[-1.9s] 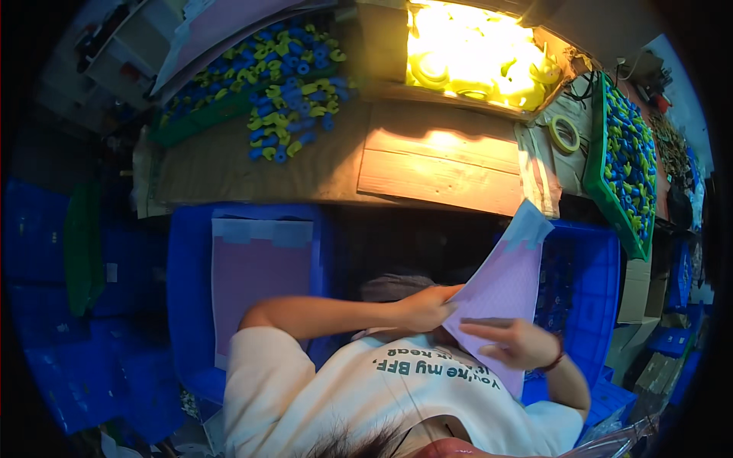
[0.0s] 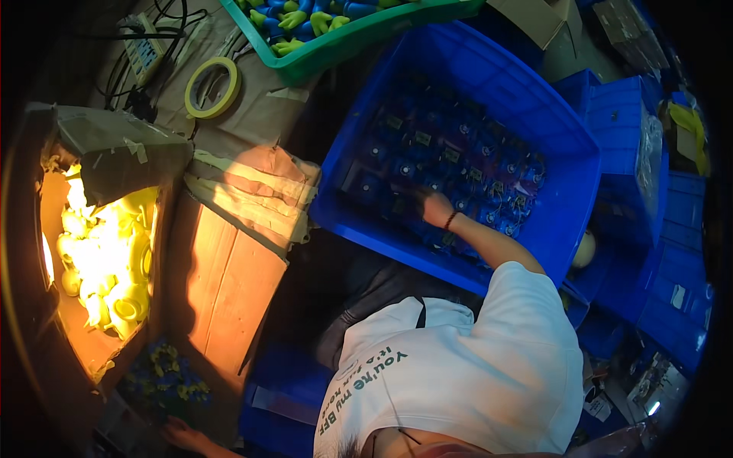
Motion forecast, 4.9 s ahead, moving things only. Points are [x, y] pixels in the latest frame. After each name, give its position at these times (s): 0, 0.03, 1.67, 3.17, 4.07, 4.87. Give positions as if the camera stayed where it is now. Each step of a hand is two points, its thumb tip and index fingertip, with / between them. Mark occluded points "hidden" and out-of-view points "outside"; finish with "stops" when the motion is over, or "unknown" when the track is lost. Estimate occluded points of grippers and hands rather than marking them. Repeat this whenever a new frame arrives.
pink sheet with taped edges: [124, 433] [121, 432] [116, 409] stops
blue toy body shell: [405, 197] [403, 196] [233, 323] [230, 304] [234, 303] [214, 329]
small strip of masking tape: hidden hidden hidden hidden [287, 352] [201, 284]
left hand: [159, 418]/[156, 418] [161, 417]/[157, 416] [243, 360]/[192, 336] [268, 314]/[216, 283] [270, 317]/[219, 282] [230, 326]/[215, 323]
right hand: [414, 207]/[408, 192] [406, 205]/[400, 188] [227, 309]/[210, 325] [262, 305]/[254, 305] [296, 344]/[288, 342] [211, 276]/[210, 275]

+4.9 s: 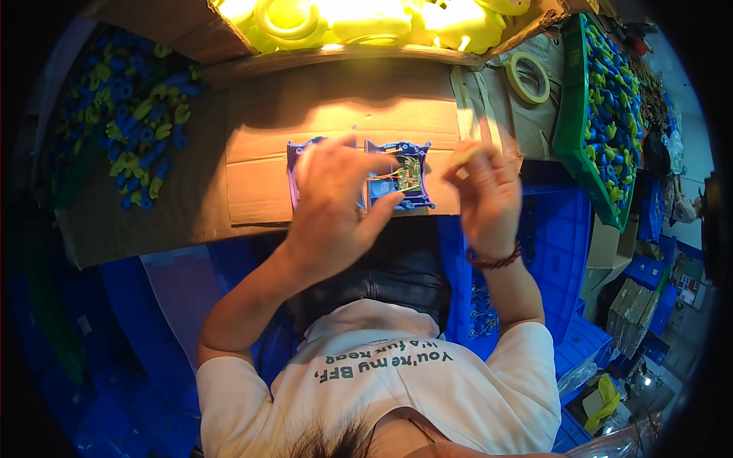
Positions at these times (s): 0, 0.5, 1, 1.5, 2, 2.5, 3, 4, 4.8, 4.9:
blue toy arm with yellow fingers: hidden hidden hidden hidden hidden hidden hidden hidden [609, 110] [588, 87]
small strip of masking tape: [467, 155] [402, 186] [392, 180] [390, 177] [388, 177] [390, 176] [394, 168] stops
left hand: [386, 196]/[387, 177] [371, 185]/[375, 177] [374, 180]/[374, 178] [373, 180]/[373, 178] [378, 178]/[375, 175] [379, 181]/[378, 176] [349, 206]/[351, 136] [185, 135]/[184, 117] [175, 139]/[179, 125] [177, 137]/[181, 124]
right hand: [471, 161]/[463, 156] [409, 180]/[406, 177] [397, 178]/[399, 174] [393, 179]/[391, 163] [398, 175]/[392, 167] [400, 182]/[399, 178] [415, 212]/[414, 142] [584, 162]/[585, 151] [605, 111]/[609, 97] [579, 87]/[587, 67]

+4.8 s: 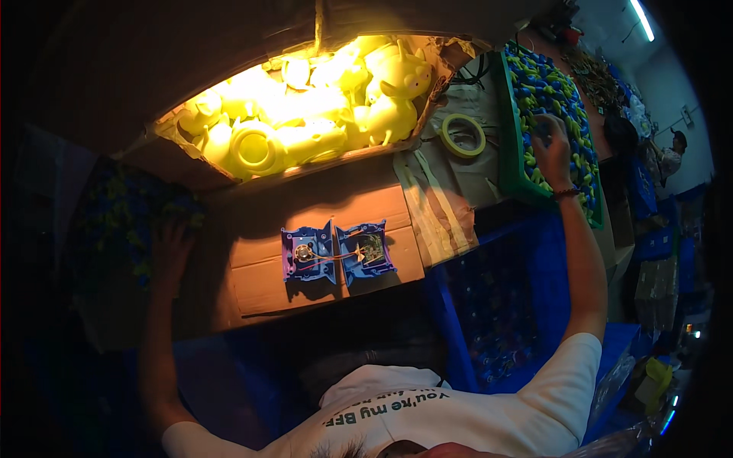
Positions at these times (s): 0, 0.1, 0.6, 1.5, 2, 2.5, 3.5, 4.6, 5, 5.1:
blue toy arm with curved yellow hand: hidden hidden [209, 293] [308, 293] stops
blue toy arm with yellow fingers: [541, 129] [510, 121] [468, 144] [305, 221] [300, 224] [301, 221] [304, 216] stops
left hand: [187, 247]/[188, 235] [188, 246]/[190, 234] [204, 285]/[199, 266] [311, 295]/[320, 286] [309, 286]/[325, 286] [298, 278]/[323, 285] [249, 258]/[242, 243] [263, 267]/[266, 258] stops
right hand: [536, 133]/[535, 118] [502, 126]/[503, 104] [453, 151]/[463, 98] [320, 218]/[294, 212] [315, 224]/[288, 221] [316, 225]/[288, 217] [519, 81]/[501, 68] [315, 79]/[321, 77] [301, 75]/[306, 71] [301, 74]/[305, 69]

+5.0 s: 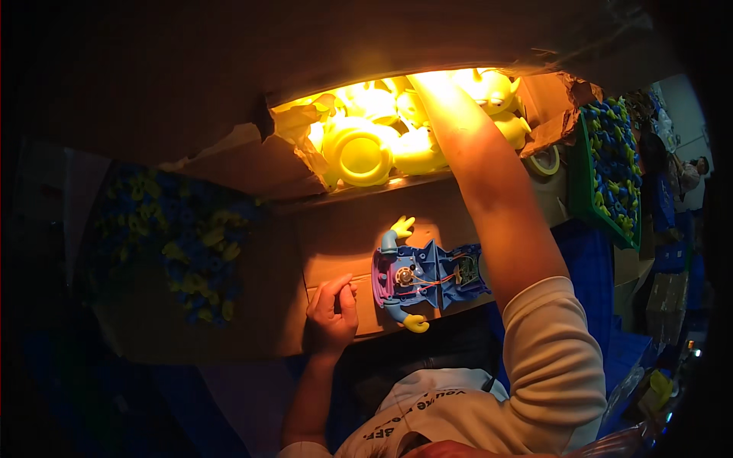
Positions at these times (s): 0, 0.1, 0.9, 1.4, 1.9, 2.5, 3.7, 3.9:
yellow alien toy head: hidden hidden [375, 275] [351, 275] [363, 268] [366, 267] [369, 271] [373, 274]
left hand: [342, 287]/[347, 278] [344, 285]/[349, 276] [379, 303]/[348, 237] [362, 276]/[336, 242] [382, 283]/[354, 243] [385, 278]/[353, 243] [375, 276]/[365, 243] [385, 276]/[372, 229]
right hand: [385, 62]/[389, 58] [387, 61]/[391, 56] [579, 188]/[603, 155] [563, 175]/[580, 137] [441, 316]/[427, 260] [436, 314]/[422, 262] [440, 310]/[431, 255] [512, 238]/[556, 176]

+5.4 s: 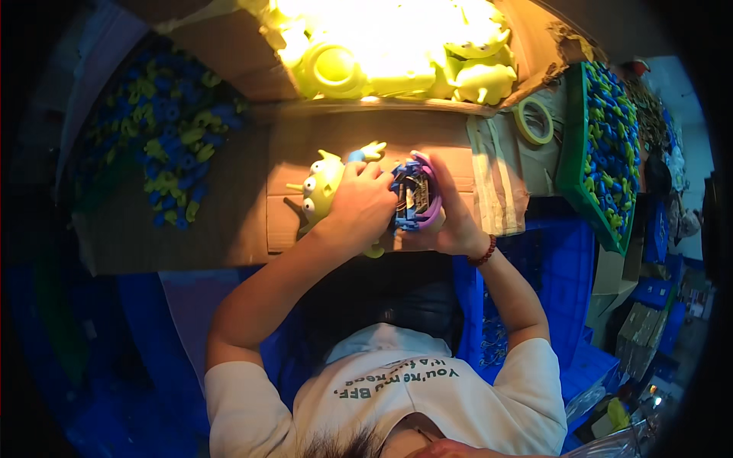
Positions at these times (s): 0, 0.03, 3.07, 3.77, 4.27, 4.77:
blue toy body shell: [408, 197] [405, 198] [379, 200] [388, 223] [405, 320] [411, 278]
blue toy arm with curved yellow hand: [372, 248] [372, 251] [371, 239] [372, 273] [419, 313] [429, 270]
blue toy arm with yellow fingers: [366, 152] [365, 155] [370, 152] [390, 165] hidden hidden
yellow alien toy head: [322, 191] [322, 193] [334, 187] [335, 214] [404, 256] [410, 209]
left hand: [378, 211]/[383, 204] [378, 212]/[382, 203] [361, 217]/[336, 150] [359, 249]/[365, 185] [372, 263]/[393, 249] [391, 215]/[400, 193]
right hand: [403, 240]/[425, 157] [402, 242]/[427, 156] [388, 228]/[366, 168] [430, 164]/[421, 138] [426, 246]/[395, 224] [431, 198]/[406, 180]

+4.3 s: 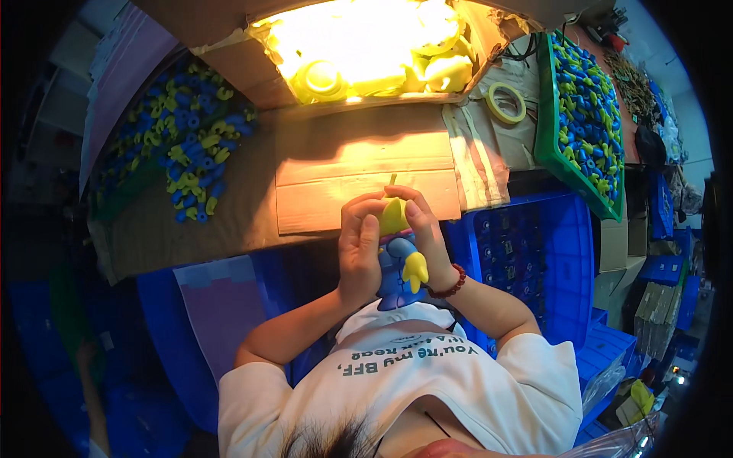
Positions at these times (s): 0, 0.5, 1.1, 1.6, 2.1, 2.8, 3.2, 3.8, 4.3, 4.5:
blue toy body shell: [400, 270] [401, 233] [375, 198] [380, 201] [400, 177] [380, 214] [296, 246] [215, 305] [198, 284] [195, 285]
blue toy arm with curved yellow hand: [410, 261] [414, 222] [380, 213] [392, 214] [415, 168] [393, 202] [276, 285] [222, 299] [205, 303] [200, 307]
blue toy arm with yellow fingers: hidden hidden hidden hidden hidden hidden hidden [215, 292] [201, 270] [200, 272]
yellow alien toy head: [393, 214] [394, 175] [370, 154] [377, 154] [369, 136] [363, 160] [250, 215] [205, 310] [188, 288] [184, 290]
left hand: [366, 220]/[383, 208] [378, 179]/[384, 163] [358, 181]/[371, 177] [373, 189]/[381, 173] [383, 157]/[367, 141] [363, 194]/[341, 153] [273, 267]/[298, 221] [215, 294]/[200, 307] [205, 272]/[193, 304] [201, 277]/[190, 305]
right hand: [410, 203]/[384, 192] [411, 165]/[390, 154] [381, 172]/[370, 158] [390, 186]/[374, 162] [392, 141]/[381, 129] [394, 157]/[381, 135] [491, 51]/[475, 36] [568, 126]/[561, 113] [611, 188]/[608, 181] [596, 172]/[593, 165]

